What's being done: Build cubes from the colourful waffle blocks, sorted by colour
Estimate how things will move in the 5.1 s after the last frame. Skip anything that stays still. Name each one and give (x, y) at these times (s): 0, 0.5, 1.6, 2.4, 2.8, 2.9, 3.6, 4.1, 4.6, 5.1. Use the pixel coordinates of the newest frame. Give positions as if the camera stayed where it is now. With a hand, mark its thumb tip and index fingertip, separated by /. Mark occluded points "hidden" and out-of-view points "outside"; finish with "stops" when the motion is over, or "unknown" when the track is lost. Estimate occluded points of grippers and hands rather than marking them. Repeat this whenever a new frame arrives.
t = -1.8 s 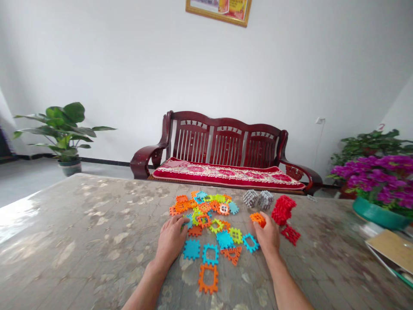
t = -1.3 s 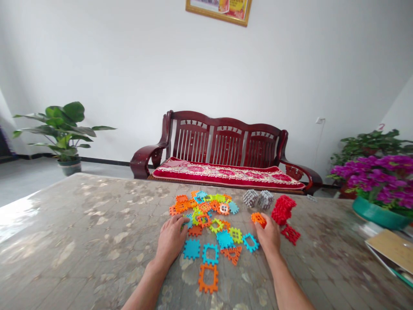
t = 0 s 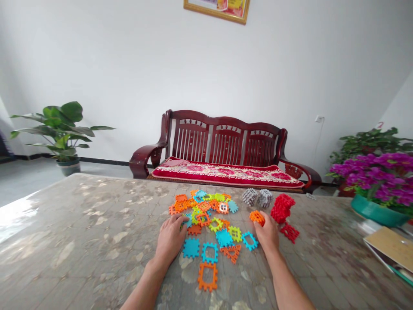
green square frame block: (216, 224) (215, 224) (221, 207) stops
orange square frame block: (208, 276) (208, 276) (208, 276) (208, 276) (208, 276) (208, 276) (208, 276) (210, 266) (204, 255) (199, 245)
blue solid square block: (191, 247) (191, 247) (191, 247) (191, 247) (191, 247) (191, 247) (197, 245) (184, 246) (179, 240) hidden
blue square frame block: (210, 252) (210, 252) (210, 252) (210, 252) (210, 252) (210, 252) (209, 253) (207, 241) hidden hidden
blue arch frame block: (250, 241) (250, 241) (250, 241) (250, 241) (250, 241) (250, 241) (244, 226) (241, 220) stops
blue solid square block: (224, 237) (224, 237) (223, 230) (222, 228) (222, 218) stops
left hand: (184, 225)/(189, 221) (184, 225)/(189, 221) (181, 222)/(187, 218) (179, 225)/(182, 219) (178, 225)/(182, 217) (179, 225)/(183, 217) (206, 240)/(212, 239) (214, 272)/(220, 242) (209, 240)/(211, 224) (223, 197)/(222, 193)
right hand: (258, 221)/(260, 212) (230, 227)/(222, 224) (226, 229)/(222, 226) (226, 229)/(221, 230) (225, 231)/(220, 225) (225, 230)/(221, 222) (236, 222)/(230, 222) (235, 221)/(231, 228) (224, 243)/(222, 224) (232, 226)/(231, 215)

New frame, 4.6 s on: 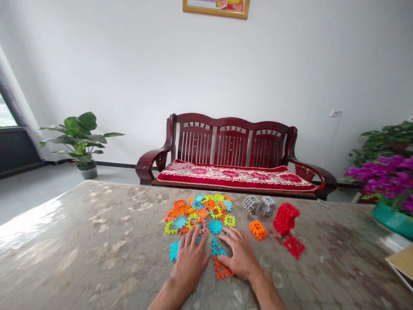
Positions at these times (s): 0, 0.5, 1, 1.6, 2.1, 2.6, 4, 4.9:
green square frame block: hidden hidden hidden hidden hidden (192, 234) (189, 232) (237, 228)
orange square frame block: (198, 269) (193, 259) stops
blue arch frame block: (232, 235) (233, 234) (235, 243) (237, 256) stops
left hand: (205, 252)/(208, 234) (221, 206)/(221, 201) (230, 208)/(228, 200) (186, 203)/(186, 197) (163, 218)/(167, 211) (158, 230)/(165, 222) stops
right hand: (220, 255)/(218, 235) (230, 237)/(229, 225) (230, 235)/(231, 224) (234, 231)/(233, 225) (235, 231)/(232, 227) (236, 231)/(234, 228) (189, 237)/(184, 232) (240, 227)/(239, 223)

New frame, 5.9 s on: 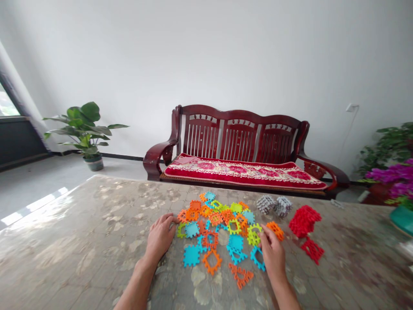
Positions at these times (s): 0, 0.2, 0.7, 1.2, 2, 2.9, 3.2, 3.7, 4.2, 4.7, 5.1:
green lattice square block: (254, 239) (254, 239) (254, 239) (254, 239) (254, 239) (254, 238) (254, 239) (255, 237) (255, 235) (248, 231) (254, 232)
right hand: (262, 232)/(260, 226) (262, 233)/(260, 227) (262, 233)/(262, 227) (262, 236)/(260, 229) (261, 235)/(260, 229) (252, 238)/(259, 226) (251, 240)/(258, 227) (254, 240)/(261, 227) (254, 238)/(264, 225) (252, 234)/(256, 226) (254, 237)/(262, 221)

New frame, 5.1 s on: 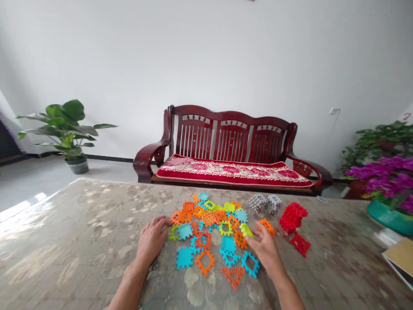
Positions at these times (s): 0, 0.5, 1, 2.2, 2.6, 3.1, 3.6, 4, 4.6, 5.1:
green lattice square block: (247, 231) (280, 248) (278, 248) (281, 250) stops
green square frame block: (247, 229) (280, 247) (278, 246) (281, 248) (281, 248) (281, 248) hidden hidden hidden hidden
green square frame block: (225, 228) (225, 228) (225, 228) (225, 228) (226, 228) (226, 227) (275, 240) (280, 244) stops
right hand: (246, 235)/(254, 220) (280, 254)/(287, 233) (279, 254)/(286, 234) (254, 248)/(254, 233) (224, 232)/(231, 216) (228, 234)/(230, 217) (278, 248)/(284, 230) (285, 251)/(292, 234) (278, 251)/(287, 233) (278, 250)/(286, 233)

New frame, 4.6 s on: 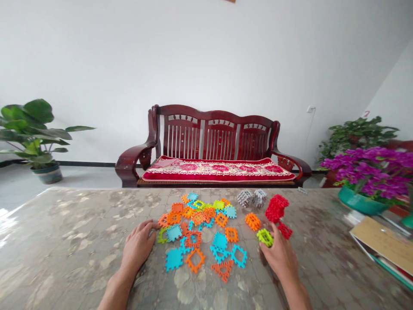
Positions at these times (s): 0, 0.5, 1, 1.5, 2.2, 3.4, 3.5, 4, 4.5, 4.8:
green solid square block: (219, 205) (219, 205) (219, 205) (217, 204) (224, 208) (262, 230) (265, 232) (265, 235) (262, 235) (269, 236)
right hand: (265, 241)/(272, 223) (264, 240)/(271, 224) (244, 237)/(241, 223) (222, 211)/(219, 200) (231, 205)/(226, 202) (261, 232)/(267, 219) (266, 236)/(273, 222) (265, 238)/(272, 223) (259, 235)/(260, 222) (240, 228)/(236, 216)

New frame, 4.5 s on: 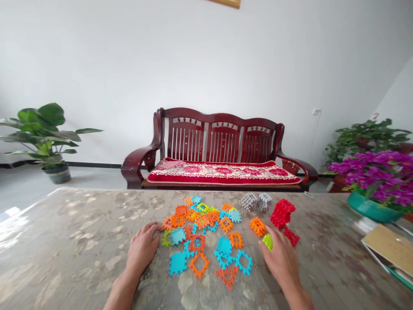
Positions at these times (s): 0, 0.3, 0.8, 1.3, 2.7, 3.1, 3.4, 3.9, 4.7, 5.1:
green arch frame block: hidden hidden hidden (232, 213) (276, 240) (275, 241) (275, 241) stops
orange lattice square block: (236, 240) (236, 240) (236, 240) (236, 240) (236, 240) (236, 240) (236, 240) (236, 240) (235, 240) (251, 226)
right hand: (264, 241)/(265, 227) (244, 232)/(241, 220) (238, 223)/(233, 208) (237, 219)/(236, 206) (277, 245)/(281, 229) (275, 246)/(280, 229) (273, 248)/(278, 228) (261, 234)/(261, 218) (239, 245)/(237, 227) (252, 231)/(254, 212)

